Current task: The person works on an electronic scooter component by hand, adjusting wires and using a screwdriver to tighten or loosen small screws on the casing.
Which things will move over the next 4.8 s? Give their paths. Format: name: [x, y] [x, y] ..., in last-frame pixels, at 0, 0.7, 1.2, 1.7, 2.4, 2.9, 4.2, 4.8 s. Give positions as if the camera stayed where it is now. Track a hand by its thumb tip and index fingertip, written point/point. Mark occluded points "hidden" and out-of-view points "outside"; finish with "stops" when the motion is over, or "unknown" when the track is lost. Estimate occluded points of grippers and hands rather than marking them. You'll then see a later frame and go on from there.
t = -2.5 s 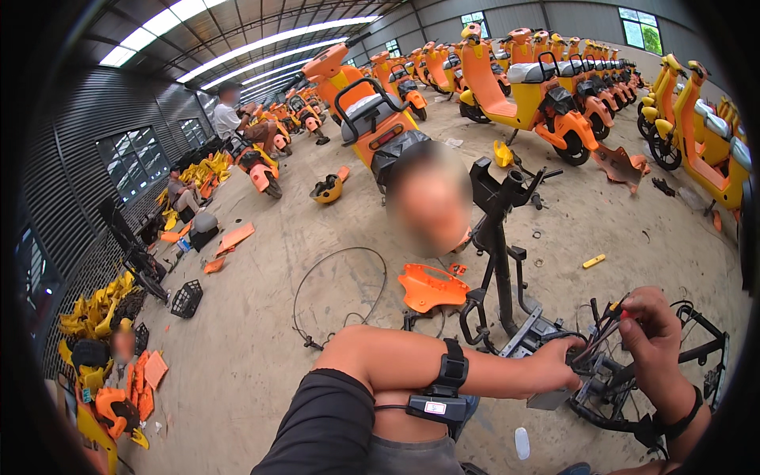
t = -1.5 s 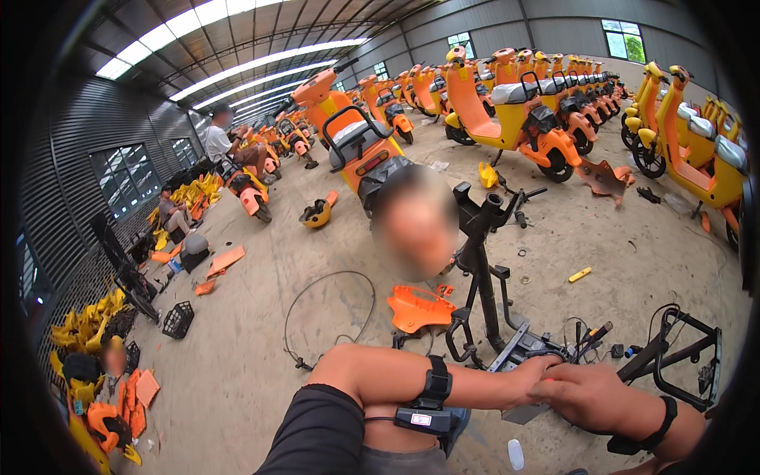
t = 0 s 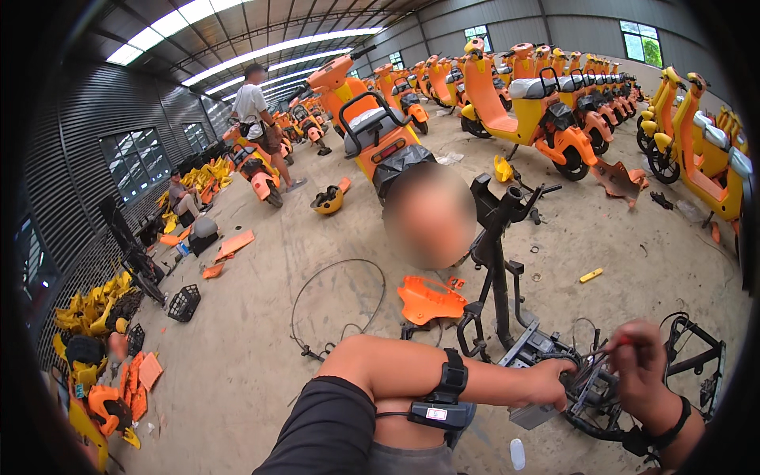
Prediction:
gray metal controller box with wires: [538, 407] [539, 406] [547, 402] [548, 399] [559, 391] [563, 394] [565, 389] [558, 392]
red-handled screwdriver: [608, 347] [612, 339] [608, 347] [616, 350] [605, 359] [599, 375] [656, 351] [636, 352]
left hand: [563, 409]/[578, 379] [563, 401]/[568, 375] [568, 394]/[572, 370] [569, 388]/[573, 363] [574, 369]/[574, 345] [579, 381]/[587, 346] [575, 385]/[588, 336] [574, 383]/[580, 345]
right hand: [616, 351]/[617, 332] [613, 340]/[613, 315] [606, 351]/[609, 323] [610, 354]/[619, 331] [605, 375]/[619, 368] [598, 403]/[599, 406] [648, 344]/[661, 338] [610, 379]/[609, 370]

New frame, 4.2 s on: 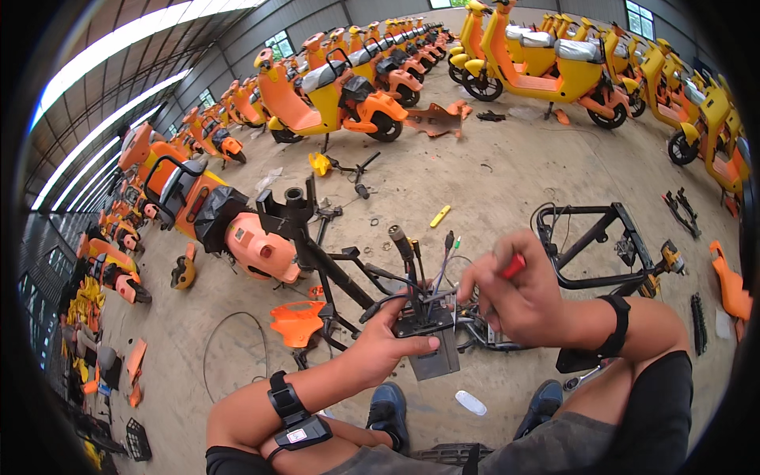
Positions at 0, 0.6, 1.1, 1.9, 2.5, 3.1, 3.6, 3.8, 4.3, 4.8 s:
gray metal controller box with wires: [432, 350] [431, 354] [437, 361] [446, 359] [443, 367] [440, 360] [445, 368] [444, 368] [446, 360] [426, 366]
red-handled screwdriver: [496, 280] [479, 286] [468, 289] [484, 283] [460, 317] [447, 314] [447, 307] [449, 310] [452, 289] [429, 302]
left hand: [437, 344]/[428, 290] [440, 340]/[430, 300] [449, 350]/[442, 308] [455, 343]/[452, 301] [450, 348]/[444, 308] [450, 344]/[447, 308] [453, 348]/[445, 307] [453, 350]/[450, 311] [447, 304]/[460, 309] [401, 292]/[442, 313]
right hand: [480, 278]/[494, 264] [470, 322]/[454, 321] [461, 289]/[469, 274] [479, 269]/[488, 262] [457, 326]/[449, 307] [460, 331]/[440, 304] [457, 319]/[469, 302] [455, 324]/[468, 310] [465, 319]/[465, 303] [450, 321]/[445, 313]

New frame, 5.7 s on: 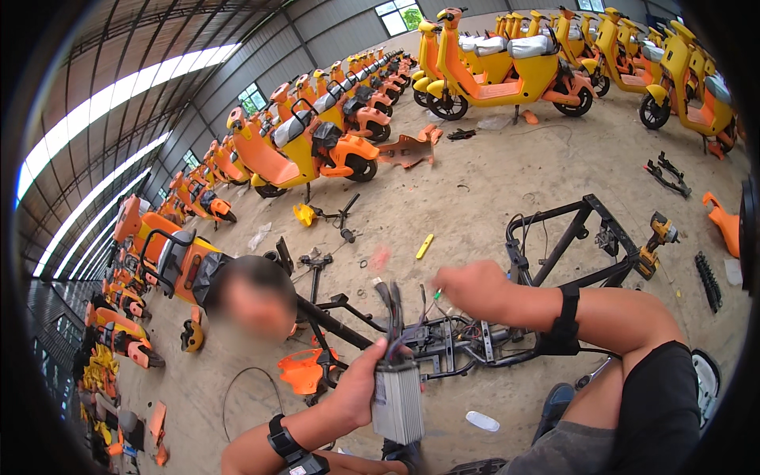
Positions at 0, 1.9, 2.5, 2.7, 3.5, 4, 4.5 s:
gray metal controller box with wires: [398, 400] [427, 378] [414, 417] [409, 411] [398, 406] [394, 416] [399, 413]
red-handled screwdriver: [386, 261] [405, 335] [426, 360] [426, 370] [465, 362] [440, 330] [424, 322]
left hand: [385, 343]/[413, 359] [400, 365]/[347, 312] [427, 394]/[421, 332] [418, 399]/[427, 355] [421, 390]/[425, 374] [419, 388]/[417, 385] [424, 404]/[435, 388]
right hand: [440, 282]/[452, 278] [410, 366]/[420, 349] [422, 392]/[418, 375] [418, 388]/[402, 372] [413, 397]/[405, 387] [400, 367]/[399, 364] [405, 352]/[404, 367]

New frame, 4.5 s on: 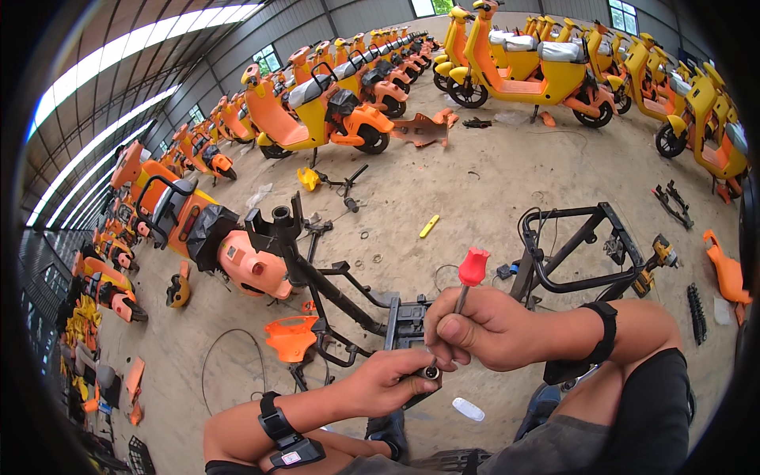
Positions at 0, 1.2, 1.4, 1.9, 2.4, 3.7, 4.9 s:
gray metal controller box with wires: [417, 391] [413, 387] [411, 390] [420, 382] [421, 386] [431, 381] [462, 358]
red-handled screwdriver: [464, 293] [493, 352] [494, 336] [469, 316] [490, 304] [476, 298] [463, 278]
left hand: [435, 384]/[448, 368] [429, 377]/[441, 357] [434, 376]/[443, 356] [435, 372]/[440, 361] [439, 385]/[443, 373] [432, 376]/[447, 345] [415, 319]/[414, 253]
right hand: [445, 324]/[434, 341] [446, 379]/[436, 375] [448, 373]/[439, 368] [440, 346]/[432, 351] [457, 341]/[442, 349] [451, 322]/[437, 326] [419, 313]/[412, 297]

